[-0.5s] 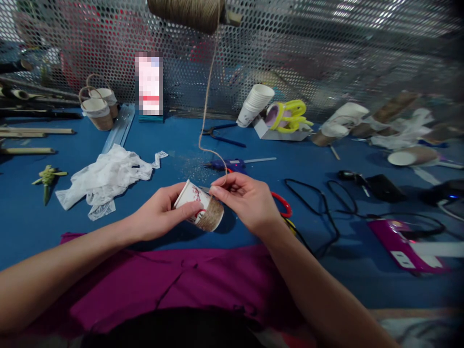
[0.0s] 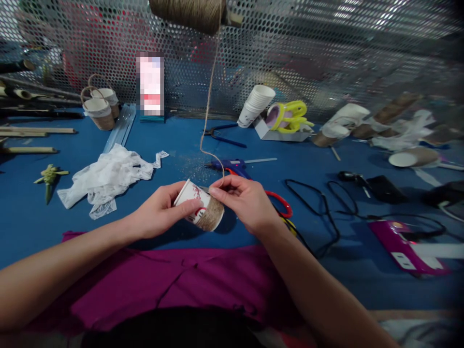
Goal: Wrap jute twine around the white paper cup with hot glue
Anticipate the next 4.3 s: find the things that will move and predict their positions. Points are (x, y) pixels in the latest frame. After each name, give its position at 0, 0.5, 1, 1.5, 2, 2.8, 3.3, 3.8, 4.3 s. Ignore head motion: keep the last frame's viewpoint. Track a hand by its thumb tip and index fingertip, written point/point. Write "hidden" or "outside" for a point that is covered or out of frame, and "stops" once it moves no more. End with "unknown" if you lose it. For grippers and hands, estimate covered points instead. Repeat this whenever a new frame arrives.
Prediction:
white paper cup partly wrapped in twine: (201, 207) (193, 189) (195, 189) (194, 189) (195, 189) (198, 187) (191, 189) (190, 193) (191, 199)
jute twine strand: (203, 133) (195, 115) (199, 116) stops
left hand: (202, 202)/(201, 203) (194, 183)/(196, 180) (194, 188)/(198, 180) (195, 190)/(197, 183) (197, 190)/(198, 183) (197, 197)/(202, 184) (196, 196)/(196, 184) (196, 201)/(195, 193) (197, 205)/(194, 203)
right hand: (208, 190)/(210, 189) (211, 188)/(214, 180) (206, 195)/(212, 177) (206, 196)/(211, 179) (206, 196)/(211, 179) (219, 180)/(218, 172) (204, 197)/(205, 177) (201, 201)/(200, 179) (209, 195)/(195, 188)

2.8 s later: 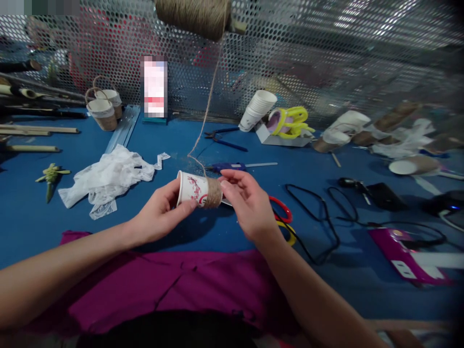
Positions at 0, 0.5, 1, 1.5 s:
white paper cup partly wrapped in twine: (199, 190) (192, 192) (191, 195) (192, 202)
left hand: (198, 200)/(203, 187) (197, 199)/(197, 187) (197, 204)/(196, 196) (198, 208)/(194, 206)
right hand: (220, 184)/(219, 175) (205, 200)/(207, 180) (202, 204)/(201, 182) (210, 198)/(196, 191)

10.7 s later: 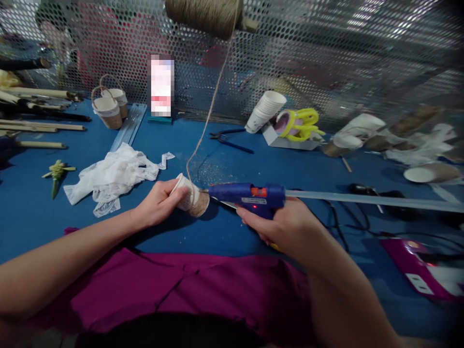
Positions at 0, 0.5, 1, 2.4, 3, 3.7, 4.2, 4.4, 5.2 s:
white paper cup partly wrapped in twine: (191, 196) (192, 197) (189, 193) (204, 215) (203, 214) (204, 213) stops
blue hot glue gun: (249, 198) (248, 197) hidden (242, 172) stops
jute twine strand: (208, 118) (208, 118) (208, 118) (217, 113) (221, 127) (215, 125) (217, 123) (219, 123) (217, 118)
left hand: (188, 187)/(189, 200) (188, 188)/(188, 202) (187, 183)/(193, 194) (200, 220)/(196, 234) (204, 205)/(202, 214) (200, 207)/(201, 218) (198, 210)/(198, 224) (197, 210)/(195, 228) (197, 210)/(191, 227)
right hand: (255, 214)/(234, 214) (245, 206)/(235, 213) unknown

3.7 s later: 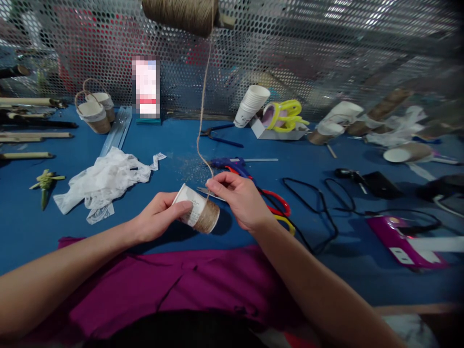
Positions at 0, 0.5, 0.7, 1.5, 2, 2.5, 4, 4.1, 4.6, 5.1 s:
white paper cup partly wrapped in twine: (197, 210) (197, 209) (197, 210) (196, 207) (191, 194) (190, 197) (181, 188) stops
blue hot glue gun: (231, 166) (231, 166) (231, 166) (231, 166) (231, 166) (231, 166) (232, 188) (232, 189) (231, 193) (229, 197)
jute twine strand: (201, 122) (202, 120) (203, 120) (201, 115) (200, 112) (193, 114) stops
left hand: (193, 204)/(195, 215) (191, 206)/(193, 221) (190, 207)/(190, 225) (189, 207)/(185, 224) (196, 200)/(197, 193) (196, 202)/(196, 195) (188, 196)/(189, 196) (187, 196)/(190, 195) (187, 202)/(196, 189) (187, 204)/(196, 190)
right hand: (204, 181)/(209, 185) (201, 186)/(206, 191) (200, 188)/(204, 193) (207, 181)/(200, 189) (200, 200)/(201, 183) (237, 167)/(240, 162) (223, 195)/(217, 191) (223, 196)/(217, 192) unknown

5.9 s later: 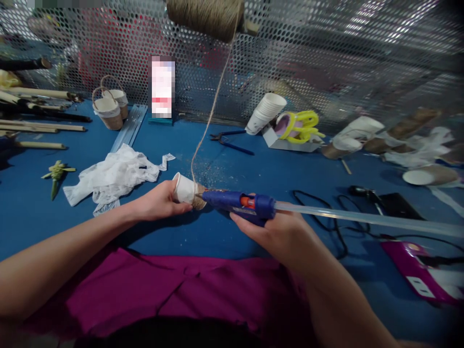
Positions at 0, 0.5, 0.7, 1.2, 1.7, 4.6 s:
right hand: (246, 216)/(224, 215) (251, 212)/(230, 210) (249, 212)/(230, 211) (252, 209)/(231, 210) (254, 209)/(233, 208) (250, 210)/(230, 211)

